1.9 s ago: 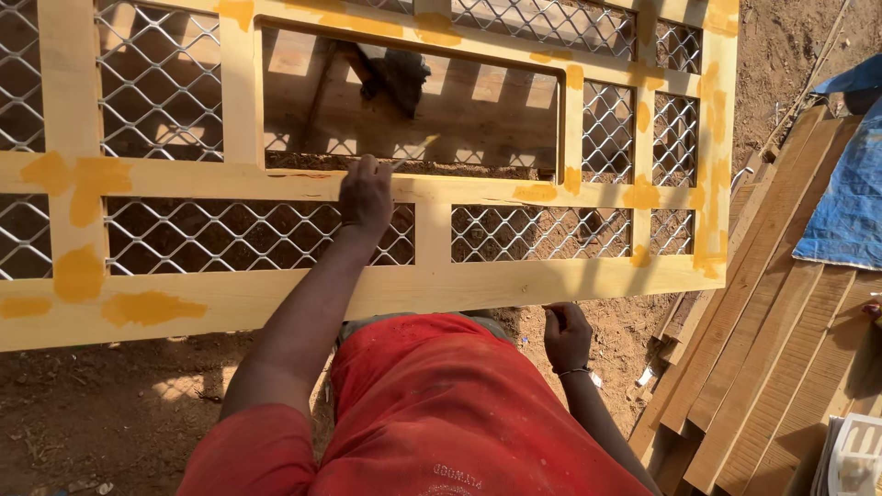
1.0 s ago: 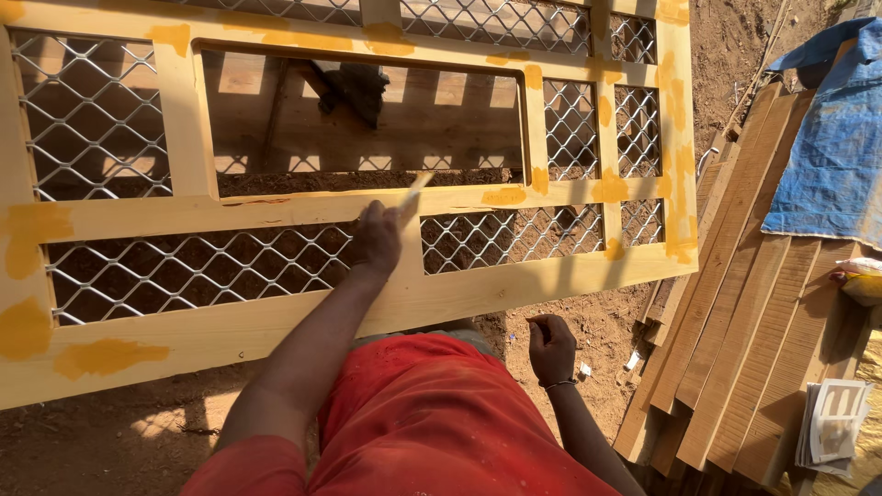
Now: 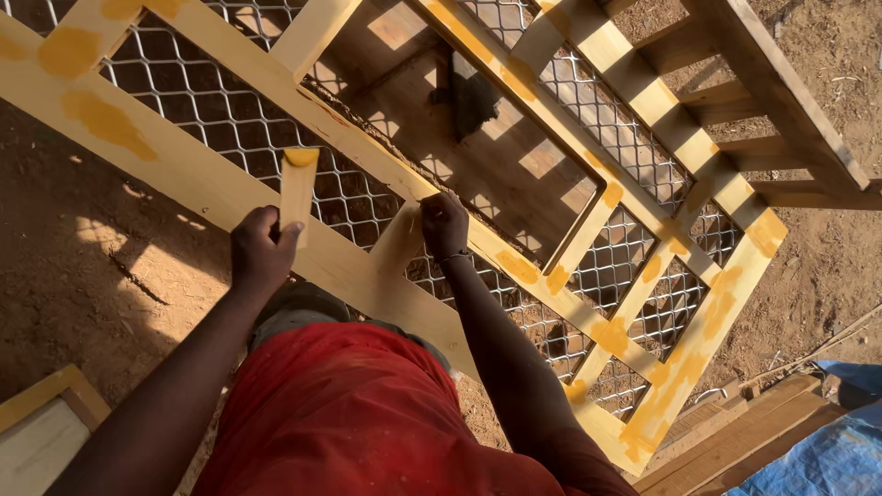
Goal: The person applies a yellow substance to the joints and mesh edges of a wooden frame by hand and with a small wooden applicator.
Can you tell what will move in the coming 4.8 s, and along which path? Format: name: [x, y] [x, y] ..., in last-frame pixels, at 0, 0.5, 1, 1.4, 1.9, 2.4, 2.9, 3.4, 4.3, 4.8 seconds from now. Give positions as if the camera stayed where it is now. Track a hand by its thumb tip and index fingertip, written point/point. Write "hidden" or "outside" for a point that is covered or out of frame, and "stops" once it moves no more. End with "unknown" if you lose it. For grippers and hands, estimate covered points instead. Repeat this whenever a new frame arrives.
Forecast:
flat applicator strip with yellow putty on its tip: [296, 194] [349, 195] [350, 192] [349, 192] [353, 194] stops
left hand: [299, 225]/[278, 231] [346, 221]/[326, 223] [345, 221]/[330, 218] [344, 219]/[330, 217] [349, 221]/[329, 221] [350, 223]/[334, 220] stops
right hand: [426, 204]/[426, 204] [412, 191]/[423, 194] [425, 199]/[431, 203] [426, 199]/[431, 203] [429, 200]/[433, 202] [430, 197]/[435, 201] [432, 203]/[438, 206] [430, 196]/[430, 196] stops

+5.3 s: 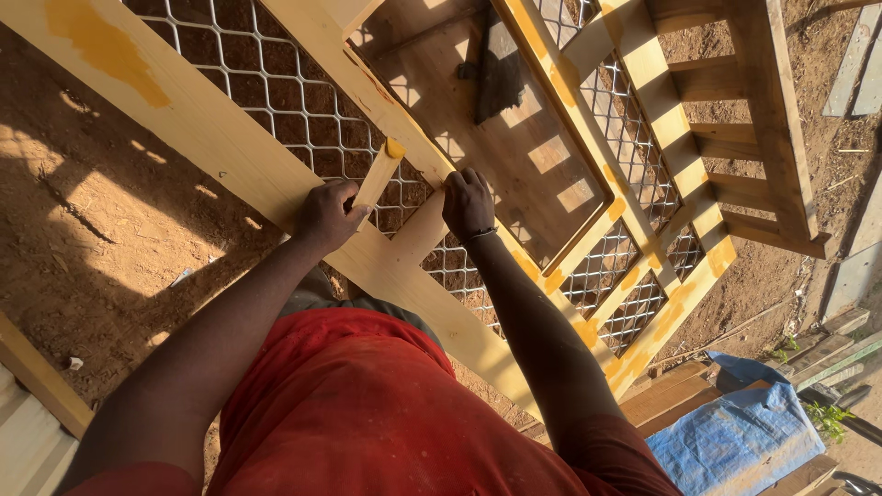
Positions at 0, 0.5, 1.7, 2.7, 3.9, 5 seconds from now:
flat applicator strip with yellow putty on its tip: [378, 176] [377, 178] [386, 186] [381, 182] [420, 158] [333, 113]
left hand: [368, 208]/[355, 203] [368, 209]/[354, 202] [375, 220]/[363, 212] [367, 210]/[354, 207] [410, 157]/[408, 154] [315, 136]/[307, 128]
right hand: [448, 184]/[450, 187] [448, 189]/[449, 191] [450, 179]/[454, 185] [476, 197]/[480, 200] [505, 252]/[507, 251] [432, 151]/[435, 154]

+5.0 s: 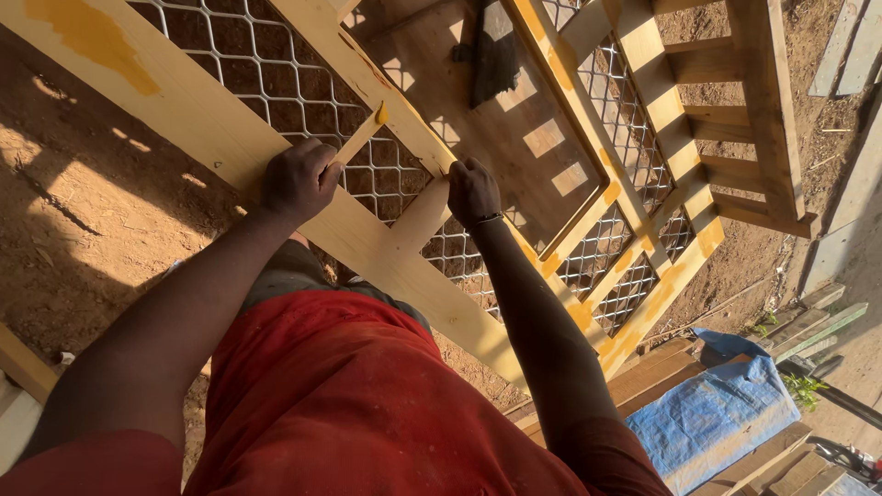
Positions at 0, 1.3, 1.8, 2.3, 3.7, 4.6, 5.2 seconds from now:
flat applicator strip with yellow putty on its tip: [358, 139] [362, 140] [361, 137] [361, 136] [365, 139] [461, 183] [324, 115]
left hand: [339, 163]/[331, 155] [343, 164]/[334, 158] [343, 163]/[334, 155] [340, 163]/[331, 158] [342, 166]/[333, 159] [436, 191]/[438, 190] [319, 141]/[310, 138]
right hand: [454, 173]/[457, 176] [453, 177]/[458, 180] [456, 179]/[460, 182] [458, 179]/[461, 183] [456, 176]/[459, 178] [531, 224]/[529, 229] [439, 174]/[445, 178]

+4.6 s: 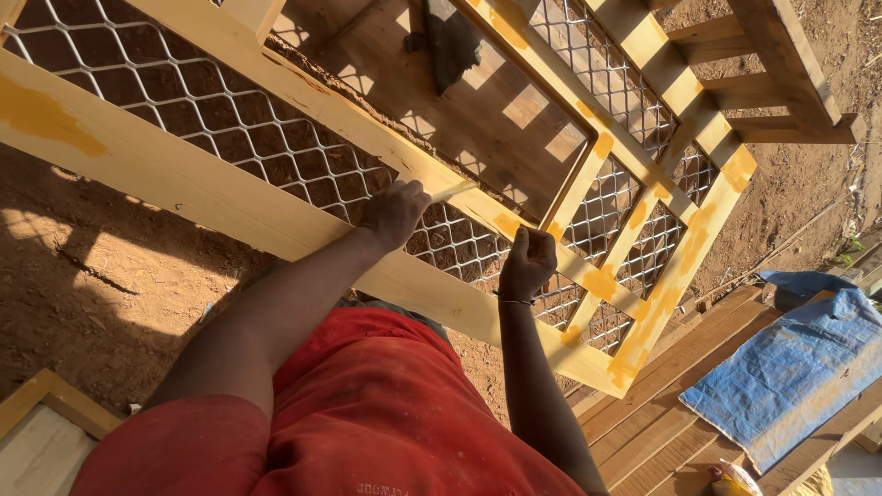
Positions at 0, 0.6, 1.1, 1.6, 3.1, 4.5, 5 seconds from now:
flat applicator strip with yellow putty on its tip: [445, 194] [299, 146] [314, 146] [301, 133] [309, 147] [321, 151] [322, 153]
left hand: [421, 205]/[423, 204] [296, 170]/[289, 169] [306, 171]/[300, 168] [295, 161]/[288, 153] [300, 170]/[295, 162] [310, 180]/[300, 167] [310, 181]/[300, 167]
right hand: [522, 229]/[521, 234] [422, 188]/[429, 192] [426, 183]/[433, 189] [417, 161]/[424, 163] [420, 176]/[424, 181] [418, 190]/[422, 197] [415, 188]/[419, 190]

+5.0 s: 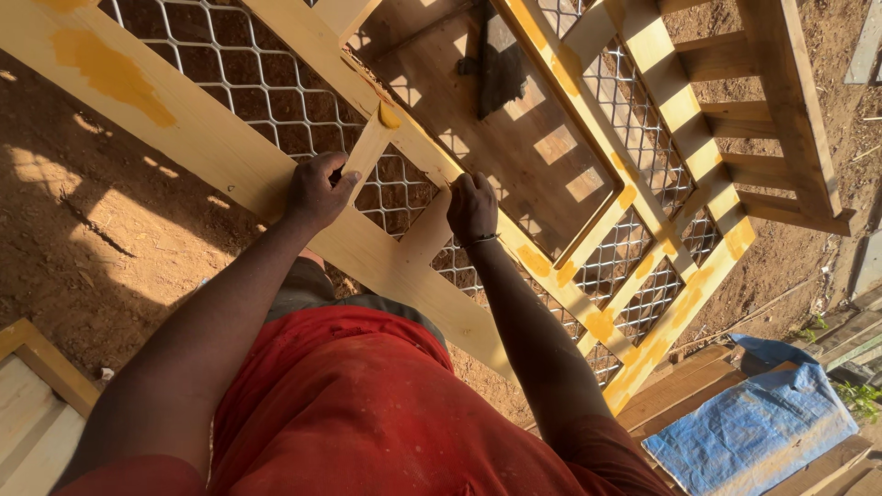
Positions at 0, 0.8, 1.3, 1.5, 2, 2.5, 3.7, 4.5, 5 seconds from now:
flat applicator strip with yellow putty on its tip: [369, 147] [363, 146] [367, 156] [367, 152] [368, 152] [367, 151] [454, 160] [480, 215] [365, 138]
left hand: [356, 176]/[346, 160] [349, 173]/[342, 161] [352, 183]/[348, 171] [351, 180]/[344, 163] [352, 181]/[343, 169] [353, 179]/[345, 166] [434, 175]/[432, 172] [461, 232]/[459, 224] [354, 168]/[343, 156]
right hand: [455, 187]/[459, 190] [451, 197]/[449, 188] [448, 188]/[451, 189] [453, 194]/[451, 193] [457, 187]/[463, 190] [456, 187]/[460, 191] [545, 217]/[545, 222] [554, 203]/[553, 204] [429, 167]/[436, 173]

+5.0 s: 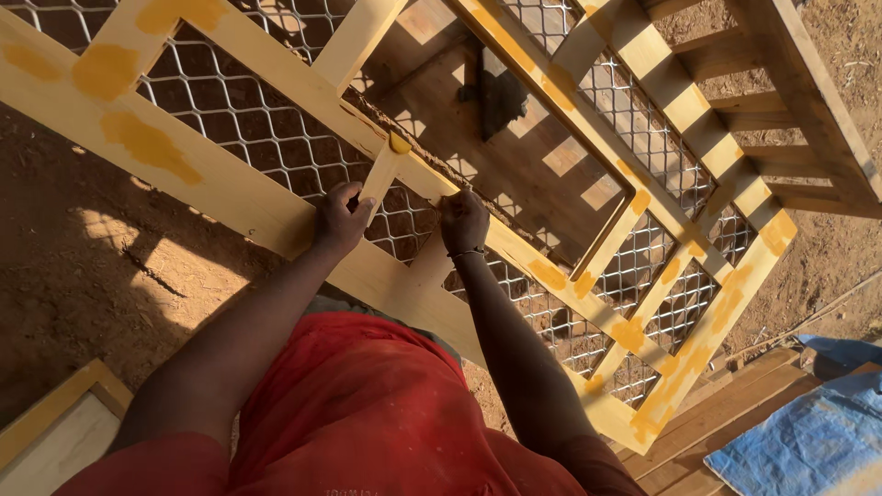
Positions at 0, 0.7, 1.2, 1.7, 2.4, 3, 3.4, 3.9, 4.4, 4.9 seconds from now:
flat applicator strip with yellow putty on its tip: [382, 174] [398, 189] [395, 181] [394, 182] [397, 189] [393, 173] [400, 174] [400, 172] [462, 186] [429, 177]
left hand: [372, 202]/[362, 190] [380, 211]/[375, 197] [378, 204]/[374, 193] [377, 205]/[372, 196] [378, 211]/[373, 201] [381, 200]/[373, 189] [384, 200]/[377, 187] [383, 197]/[377, 188] [439, 207]/[436, 207] [411, 198]/[404, 192]
right hand: [444, 199]/[451, 204] [442, 181]/[443, 184] [455, 191]/[456, 196] [450, 191]/[457, 197] [455, 197]/[456, 198] [449, 201]/[458, 205] [459, 199]/[460, 199] [433, 195]/[439, 196] [516, 263]/[518, 270] [565, 301]/[567, 304]

